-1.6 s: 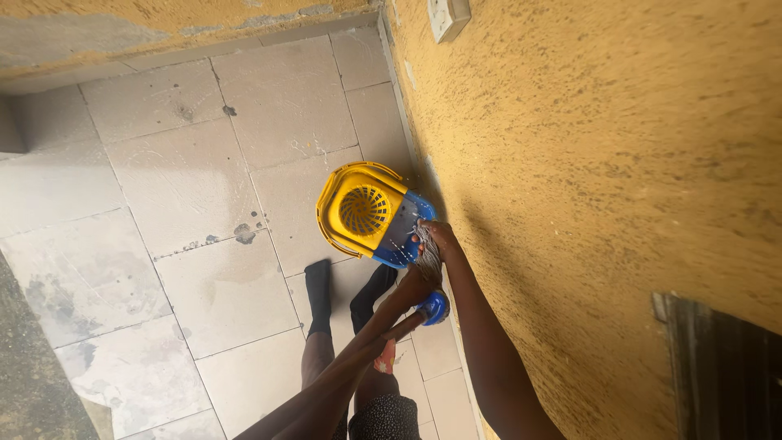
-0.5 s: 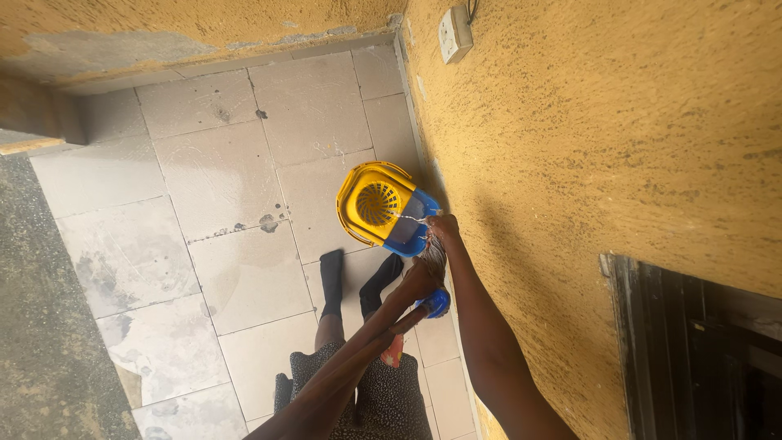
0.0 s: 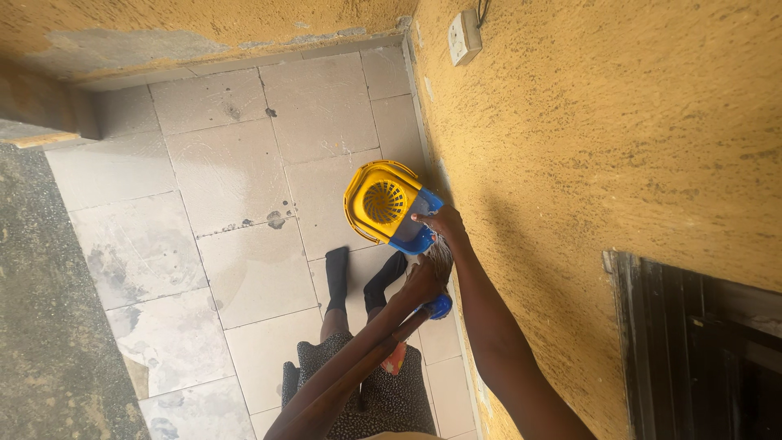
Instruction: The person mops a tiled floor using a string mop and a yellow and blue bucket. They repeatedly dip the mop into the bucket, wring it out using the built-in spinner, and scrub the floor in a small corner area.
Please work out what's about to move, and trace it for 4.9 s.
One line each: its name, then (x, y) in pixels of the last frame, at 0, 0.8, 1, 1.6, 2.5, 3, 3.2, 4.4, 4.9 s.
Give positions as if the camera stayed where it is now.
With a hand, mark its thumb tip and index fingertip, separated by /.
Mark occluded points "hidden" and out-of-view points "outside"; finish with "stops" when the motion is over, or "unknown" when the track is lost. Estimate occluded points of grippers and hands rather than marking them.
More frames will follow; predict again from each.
string mop with orange patterned handle: (406, 328) (382, 316) (366, 306) (292, 260) (137, 79) (205, 56) (173, 53) (437, 135) (446, 124)
left hand: (442, 277)/(434, 268) (433, 266)/(416, 256) (428, 257)/(410, 244) (349, 189)/(358, 195) unknown
right hand: (421, 214)/(435, 221) (409, 195)/(425, 201) (408, 194)/(421, 191) (72, 403)/(45, 361) (192, 88)/(206, 90) (182, 34)/(199, 38) outside/(192, 42) (491, 203)/(480, 209) (509, 211)/(510, 210)

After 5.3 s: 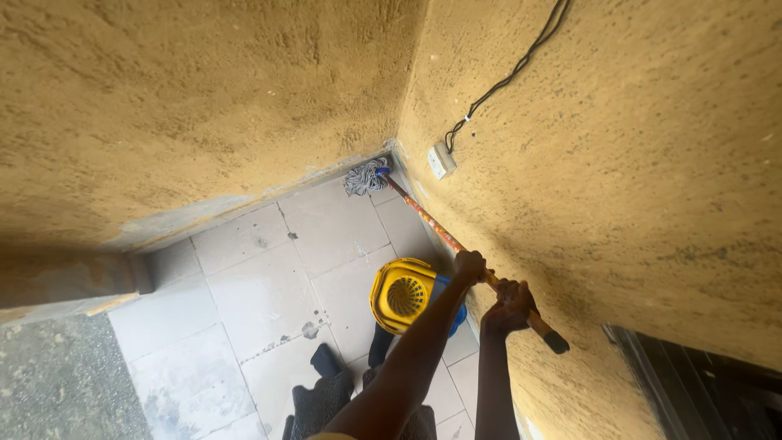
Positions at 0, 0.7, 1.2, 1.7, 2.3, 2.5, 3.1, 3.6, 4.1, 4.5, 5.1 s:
string mop with orange patterned handle: (447, 240) (284, 293) (254, 280) (271, 300) (277, 335) (276, 320) (250, 285) (191, 341) (148, 331) (164, 363) (155, 370)
left hand: (484, 266)/(477, 264) (323, 278)/(323, 284) (291, 243)/(287, 260) (310, 271)/(314, 286) (315, 300)/(321, 309) (314, 295)/(323, 304) (303, 267)/(309, 270) (241, 308)/(245, 314) (198, 281)/(197, 289) (206, 318)/(212, 330) (200, 332)/(206, 347)
right hand: (520, 282)/(513, 303) (296, 356)/(304, 360) (219, 382)/(240, 394) (319, 376)/(340, 401) (326, 414)/(347, 439) (351, 380)/(361, 409) (316, 324)/(332, 356) (212, 412)/(233, 436) (133, 362)/(170, 382) outside outside

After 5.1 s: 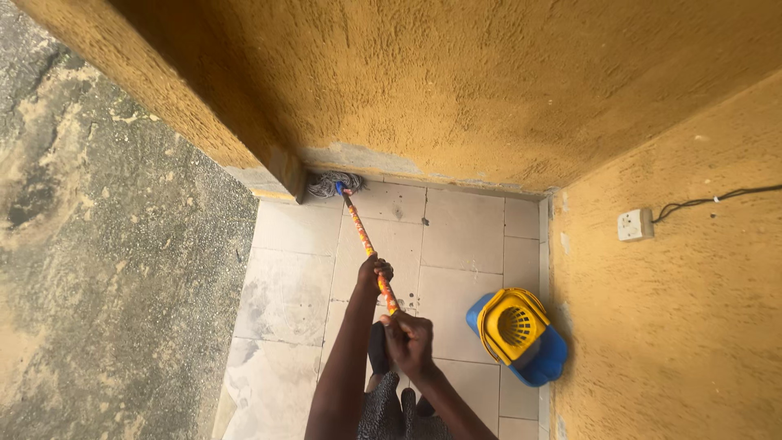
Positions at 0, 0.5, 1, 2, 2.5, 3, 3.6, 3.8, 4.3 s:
string mop with orange patterned handle: (367, 244) (350, 229) (343, 232) (322, 305) (288, 365) (277, 294) (350, 292) (372, 291) (448, 372)
left hand: (376, 243)/(377, 257) (369, 226)/(368, 237) (357, 224)/(358, 236) (333, 286)/(332, 298) (309, 341)/(303, 360) (308, 283)/(302, 299) (365, 291)/(367, 303) (384, 286)/(388, 297) (464, 341)/(467, 349)
right hand: (384, 314)/(395, 331) (385, 268)/(398, 296) (363, 283)/(369, 305) (319, 380)/(335, 394) outside (243, 361)/(270, 374) (332, 386)/(356, 394) (373, 372)/(398, 381) outside

